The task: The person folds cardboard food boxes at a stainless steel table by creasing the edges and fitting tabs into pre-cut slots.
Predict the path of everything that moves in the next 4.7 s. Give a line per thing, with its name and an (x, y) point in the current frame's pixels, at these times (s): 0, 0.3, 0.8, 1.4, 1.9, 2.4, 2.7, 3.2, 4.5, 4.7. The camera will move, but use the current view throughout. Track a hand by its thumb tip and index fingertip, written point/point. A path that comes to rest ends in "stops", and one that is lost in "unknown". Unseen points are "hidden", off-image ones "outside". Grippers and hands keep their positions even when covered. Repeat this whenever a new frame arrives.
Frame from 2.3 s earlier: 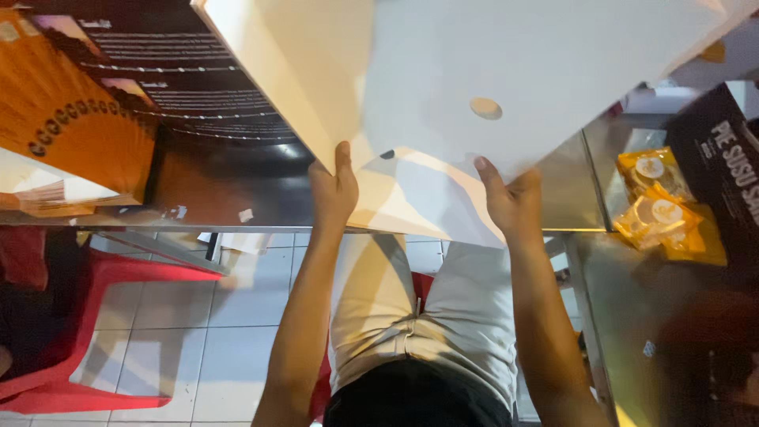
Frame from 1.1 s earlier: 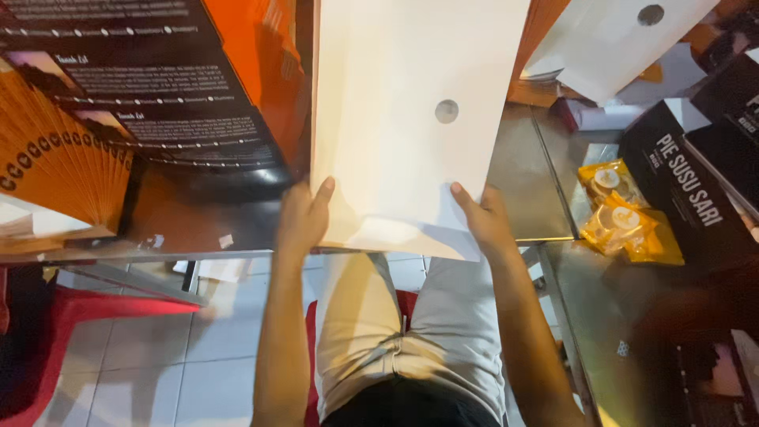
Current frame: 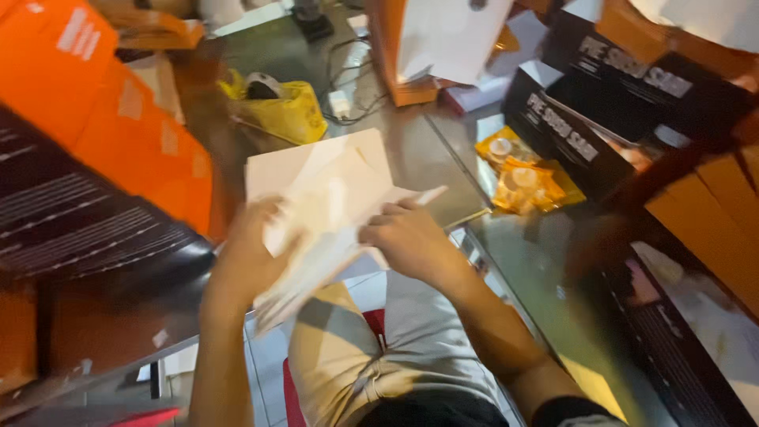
bunch of orange-and-white cardboard box blanks: (326, 231) (308, 218) (310, 202) (295, 207) (295, 207) (295, 200) (294, 195) (300, 202) stops
left hand: (299, 242)/(282, 211) (330, 287)/(310, 267) (294, 263)/(291, 253) (304, 274)/(300, 262) (312, 274)/(305, 277) (305, 260)/(304, 250) (314, 253)/(306, 247) (310, 208)/(281, 197) (308, 198)/(264, 187) (309, 200)/(266, 189)
right hand: (376, 249)/(372, 253) (366, 249)/(346, 246) (347, 242)/(328, 235) (354, 251)/(343, 250) (351, 259)/(343, 258) (341, 246)/(338, 242) (340, 241)/(339, 237) (335, 239)/(338, 237) (335, 204)/(332, 183) (337, 204)/(334, 183)

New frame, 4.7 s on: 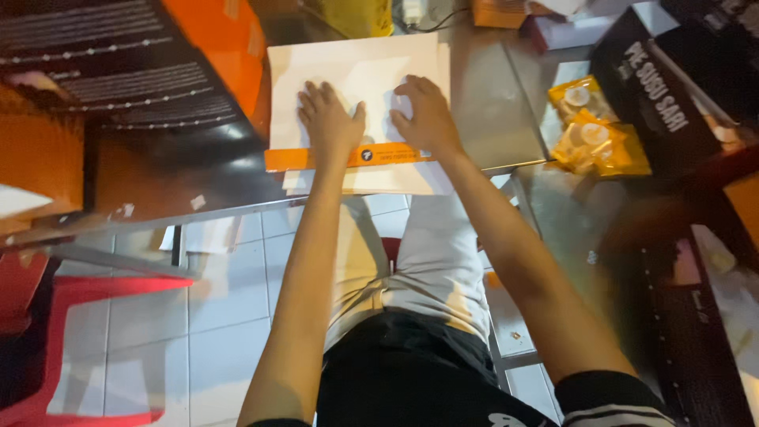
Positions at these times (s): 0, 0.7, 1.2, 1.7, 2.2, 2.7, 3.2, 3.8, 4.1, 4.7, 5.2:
bunch of orange-and-white cardboard box blanks: (358, 102) (359, 94) (364, 100) (367, 98) (363, 104) (356, 119) (295, 102) (308, 96) (352, 41) (345, 39) (341, 53)
left hand: (365, 108)/(323, 86) (363, 111)/(324, 91) (366, 112)/(329, 91) (366, 113)/(337, 93) (340, 112)/(336, 93) (325, 155)/(324, 147) (281, 194)/(252, 190) (231, 185)/(224, 202) (254, 114)/(228, 81) (295, 144)/(298, 140) (291, 148)/(300, 144)
right hand: (393, 118)/(394, 95) (393, 115)/(393, 102) (371, 177)/(376, 152) (372, 172)/(381, 152) (374, 172)/(376, 155) (359, 180)/(365, 171) (341, 234)/(335, 215) (433, 103)/(508, 4) (424, 81)/(429, 57) (398, 111)/(397, 123) (398, 111)/(396, 112)

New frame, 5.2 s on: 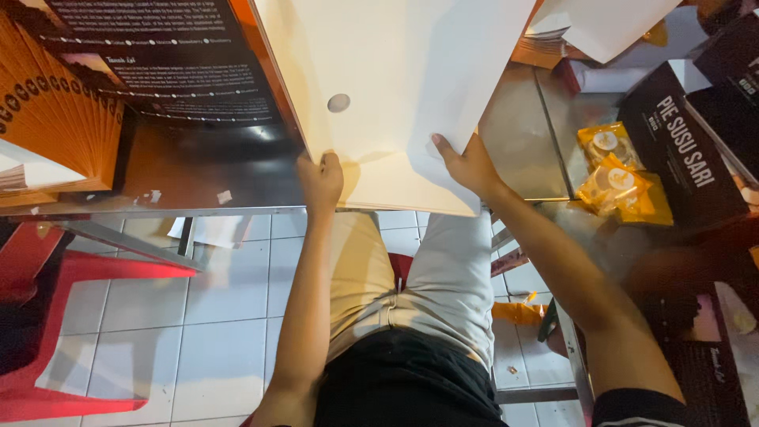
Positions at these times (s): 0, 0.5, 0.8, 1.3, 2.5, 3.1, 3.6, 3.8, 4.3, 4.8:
bunch of orange-and-white cardboard box blanks: (391, 74) (387, 59) (404, 74) (401, 97) (394, 162) (414, 150) (399, 150) (395, 151) (388, 158) (387, 151)
left hand: (328, 157)/(337, 154) (328, 154)/(329, 150) (330, 148)/(327, 122) (298, 101)/(310, 87) (365, 133)/(322, 87) (450, 154)/(413, 91) (428, 151)/(385, 95) (418, 146)/(374, 89) (355, 143)/(307, 99) (406, 156)/(365, 99)
right hand: (438, 135)/(435, 136) (442, 132)/(440, 129) (474, 113)/(481, 94) (482, 151)/(491, 127) (446, 207)/(445, 184) (434, 210)/(436, 187) (423, 202)/(424, 180) (430, 201)/(432, 170) (435, 198)/(436, 188) (435, 201)/(439, 193)

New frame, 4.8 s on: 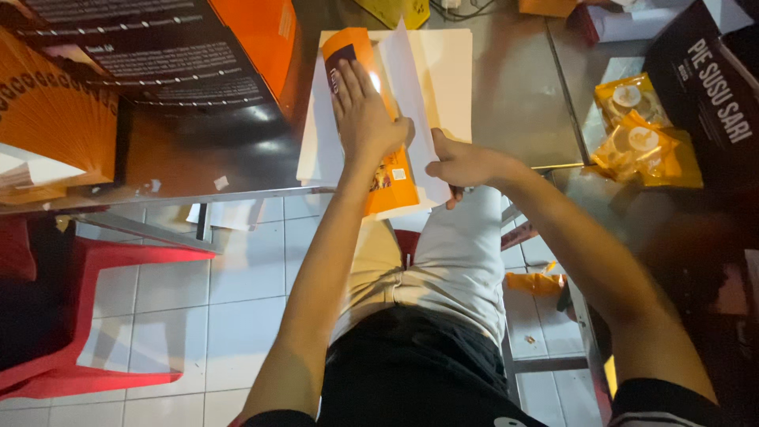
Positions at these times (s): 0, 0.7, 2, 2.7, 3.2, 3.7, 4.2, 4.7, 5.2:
left hand: (402, 128)/(353, 69) (427, 94)/(382, 82) (403, 112)/(373, 86) (392, 106)/(369, 78) stops
right hand: (432, 175)/(436, 167) (429, 174)/(416, 170) (416, 173)/(414, 155) stops

